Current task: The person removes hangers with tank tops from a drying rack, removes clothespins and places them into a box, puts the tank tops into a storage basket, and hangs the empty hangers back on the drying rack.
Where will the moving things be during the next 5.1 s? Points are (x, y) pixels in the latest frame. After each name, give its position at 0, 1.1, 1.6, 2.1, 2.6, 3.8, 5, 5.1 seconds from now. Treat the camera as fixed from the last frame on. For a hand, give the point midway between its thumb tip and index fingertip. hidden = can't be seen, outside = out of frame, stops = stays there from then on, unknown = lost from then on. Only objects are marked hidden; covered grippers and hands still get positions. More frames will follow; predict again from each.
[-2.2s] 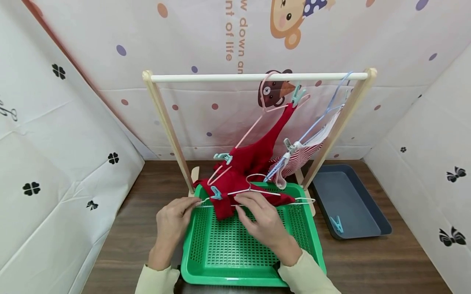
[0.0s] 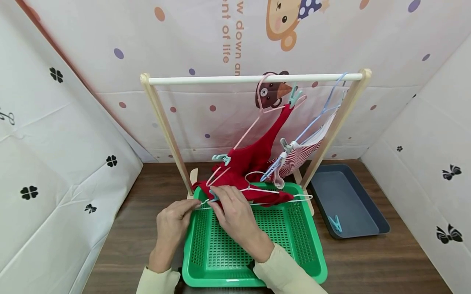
blue clothespin: (213, 195) (216, 196) (217, 195) (217, 194) (222, 190) (280, 179) (335, 173) (336, 173)
red tank top with white label: (242, 189) (244, 190) (246, 191) (247, 190) (234, 195) (240, 194) stops
right hand: (209, 198) (212, 200) (213, 198) (214, 197) (218, 194) (281, 180) (337, 174) (339, 175)

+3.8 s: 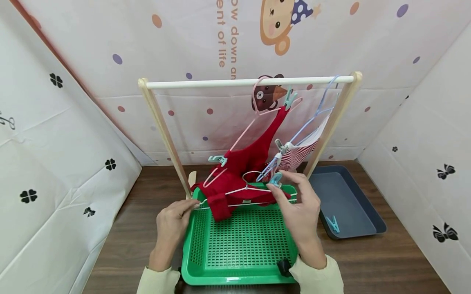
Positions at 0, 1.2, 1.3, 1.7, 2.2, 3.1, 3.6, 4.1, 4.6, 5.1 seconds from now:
blue clothespin: (276, 180) (330, 173) (332, 174) (338, 176) (342, 181) (339, 194) (340, 200) (336, 203) (328, 207) (328, 207)
right hand: (277, 180) (332, 174) (334, 175) (341, 176) (344, 181) (342, 195) (345, 201) (341, 204) (333, 208) (333, 209)

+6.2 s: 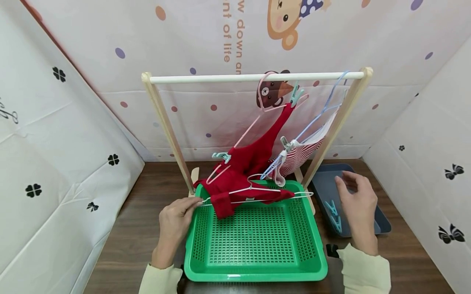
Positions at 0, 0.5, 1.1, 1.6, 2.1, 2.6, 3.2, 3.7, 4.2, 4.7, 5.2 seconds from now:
left hand: (201, 203) (201, 203) (202, 204) (202, 203) (211, 204) (212, 204) (209, 203) (209, 202) (202, 204) (198, 207) (194, 207)
right hand: (344, 177) (307, 177) (273, 193) (272, 197) (271, 198) (269, 199) (269, 199) (269, 198) (274, 195) (279, 192) (283, 190)

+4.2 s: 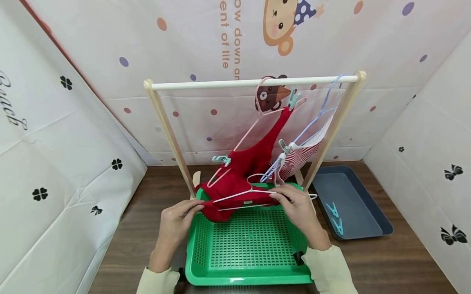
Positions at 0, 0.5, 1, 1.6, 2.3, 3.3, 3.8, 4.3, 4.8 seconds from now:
white wire hanger: (252, 197) (256, 195) (260, 194) (262, 193) (261, 193) (256, 193) (254, 195) (249, 200) (249, 200)
left hand: (203, 206) (199, 209) (195, 209) (189, 204) (188, 202) (190, 205) (197, 208) (207, 214) (207, 214)
right hand: (273, 197) (278, 193) (282, 192) (284, 191) (286, 191) (282, 189) (277, 190) (269, 195) (270, 196)

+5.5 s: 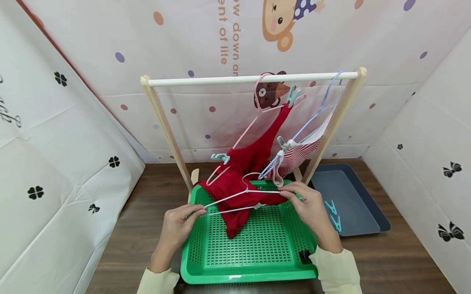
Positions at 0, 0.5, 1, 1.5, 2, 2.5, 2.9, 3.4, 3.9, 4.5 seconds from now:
white wire hanger: (248, 198) (240, 198) (223, 200) (216, 201) (202, 204) (190, 201) (185, 199) (172, 195) (181, 184) (185, 183)
red tank top with white label: (239, 203) (241, 200) (242, 199) (242, 198) (242, 198) (245, 199) (251, 202) (251, 201) (251, 202) (242, 206)
left hand: (206, 212) (198, 213) (181, 216) (175, 218) (159, 223) (147, 224) (143, 224) (131, 223) (147, 217) (157, 219)
right hand: (284, 195) (294, 187) (300, 184) (300, 186) (299, 187) (299, 188) (299, 188) (298, 188) (297, 189) (261, 200)

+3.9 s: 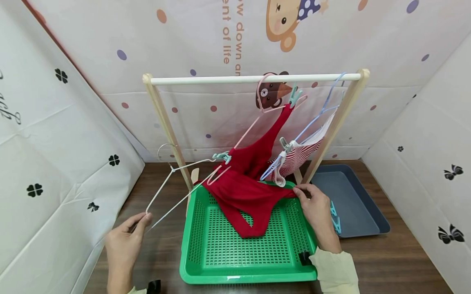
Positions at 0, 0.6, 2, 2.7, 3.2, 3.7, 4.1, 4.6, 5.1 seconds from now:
white wire hanger: (182, 184) (185, 182) (191, 180) stops
red tank top with white label: (251, 202) (242, 206) (236, 206) (237, 209) (239, 209) (237, 212) (235, 211) (236, 211) (229, 213)
left hand: (147, 217) (157, 218) (162, 219) (164, 219) stops
right hand: (298, 190) (261, 200) (243, 180) (230, 190) (241, 177) (231, 192) (230, 186) (237, 183) (233, 205)

